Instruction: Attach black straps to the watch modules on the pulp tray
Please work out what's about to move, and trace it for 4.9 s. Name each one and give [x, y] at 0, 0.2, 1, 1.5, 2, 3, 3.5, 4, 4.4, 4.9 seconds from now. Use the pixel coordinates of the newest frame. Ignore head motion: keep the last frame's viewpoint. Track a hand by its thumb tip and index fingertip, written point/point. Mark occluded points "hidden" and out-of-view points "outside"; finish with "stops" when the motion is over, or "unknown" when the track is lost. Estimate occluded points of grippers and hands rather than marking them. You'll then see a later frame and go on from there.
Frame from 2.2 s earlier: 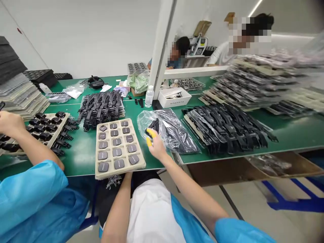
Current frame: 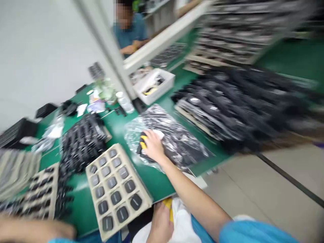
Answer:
small bunch of black straps: [142, 145] [148, 151] [149, 149] [145, 145] [141, 147] [148, 135] stops
clear plastic bag of straps: [168, 138] [168, 138] [168, 138] [168, 138] [168, 138] [171, 142] [172, 139] stops
right hand: [142, 142]/[141, 139] [143, 144]/[143, 140] [142, 147]/[144, 136] [129, 151]/[129, 143] [132, 143]/[138, 133] [146, 129]/[143, 121] unknown

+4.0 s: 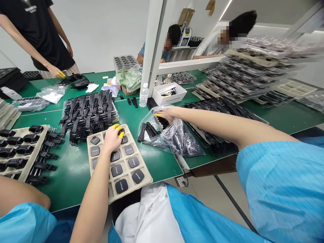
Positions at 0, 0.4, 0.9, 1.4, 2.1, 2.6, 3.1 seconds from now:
right hand: [164, 124]/[153, 115] [166, 126]/[153, 116] [166, 126]/[154, 116] [166, 126]/[155, 116] [170, 128]/[156, 118] [163, 127]/[155, 117] [169, 127]/[156, 116]

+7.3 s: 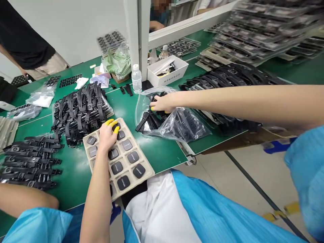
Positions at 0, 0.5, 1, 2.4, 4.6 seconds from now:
square black watch module: [116, 126] [116, 126] [116, 126] [115, 127] [131, 131]
large bundle of black straps: [159, 108] [137, 118] [143, 119] stops
clear plastic bag of straps: [176, 119] [168, 122] [171, 119] [177, 118] [177, 118]
left hand: [117, 128]/[117, 123] [117, 128]/[117, 123] [117, 128]/[117, 123] [117, 128]/[117, 123] [126, 135]/[133, 125]
right hand: [151, 99]/[155, 101] [143, 127]/[127, 125] [158, 111]/[154, 106] [151, 129]/[147, 124] unknown

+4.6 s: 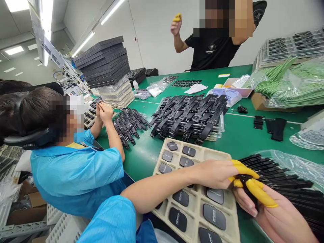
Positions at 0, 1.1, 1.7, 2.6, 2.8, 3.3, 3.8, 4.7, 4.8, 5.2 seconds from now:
square black watch module: [240, 178] [241, 175] [238, 175] [234, 164] [233, 163] [235, 165] [241, 175] [244, 173] [241, 173] [239, 174]
black watch strap: hidden [252, 190] [249, 193] [272, 196] [267, 194] [266, 194] [261, 202] [262, 195] [261, 197] [259, 198]
left hand: [227, 175]/[254, 174] [227, 174]/[251, 171] [226, 174]/[247, 172] [227, 166]/[245, 164] [227, 165]/[247, 163] [221, 165]/[249, 164] [227, 174]/[261, 178] [241, 179]/[260, 173] [239, 181]/[257, 175] [236, 181]/[249, 175]

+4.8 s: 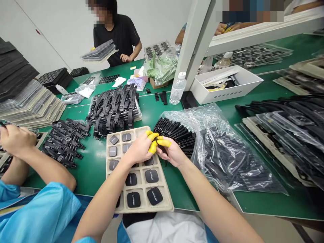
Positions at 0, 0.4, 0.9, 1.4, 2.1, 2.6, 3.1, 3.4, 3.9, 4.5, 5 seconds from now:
square black watch module: [154, 140] [155, 141] [154, 141] [150, 139] [126, 129] [127, 129] [141, 133] [150, 137] [142, 129] [137, 129] [127, 126]
black watch strap: [164, 149] [164, 150] [163, 151] [165, 150] [147, 141] [147, 141] [153, 140] [159, 142] [152, 141] [151, 140] [145, 134]
left hand: [155, 145]/[160, 136] [155, 146]/[159, 137] [155, 147]/[159, 140] [156, 141]/[154, 138] [135, 127]/[127, 127] [135, 126]/[127, 127] [150, 133]/[142, 131] [159, 141]/[152, 136] [151, 130]/[142, 129] [147, 128]/[138, 128] [136, 124]/[128, 124]
right hand: [156, 141]/[157, 144] [155, 142]/[157, 145] [154, 143]/[157, 147] [158, 138]/[158, 147] [153, 143]/[154, 152] [153, 142]/[157, 150] [157, 136]/[160, 139] [159, 133]/[161, 138] [158, 132]/[159, 138] [163, 129]/[164, 135] [160, 135]/[160, 140]

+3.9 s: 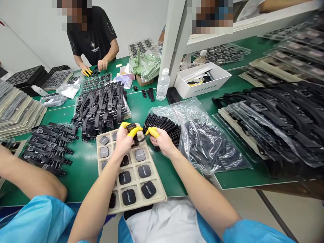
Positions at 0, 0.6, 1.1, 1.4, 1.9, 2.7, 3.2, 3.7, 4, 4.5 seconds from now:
square black watch module: [131, 128] [127, 127] [116, 126] [108, 125] [120, 125] [142, 134] stops
black watch strap: [142, 138] [141, 137] [135, 132] [128, 134] [140, 137] [149, 144] [149, 145] [153, 139] [151, 140] [152, 143]
left hand: [140, 127]/[131, 127] [136, 126]/[127, 126] [125, 123]/[117, 123] [114, 119]/[107, 122] [127, 123]/[126, 119] [138, 139]/[148, 129] [139, 138]/[147, 128] [145, 140]/[151, 128] [146, 142]/[148, 130] [143, 143]/[149, 130]
right hand: [147, 129]/[149, 135] [152, 126]/[153, 131] [149, 132]/[150, 136] [162, 121]/[162, 126] [154, 126]/[157, 130] [142, 142]/[146, 144] [146, 137]/[149, 139] [148, 135]/[151, 139] [146, 136]/[150, 140] [146, 136]/[148, 141]

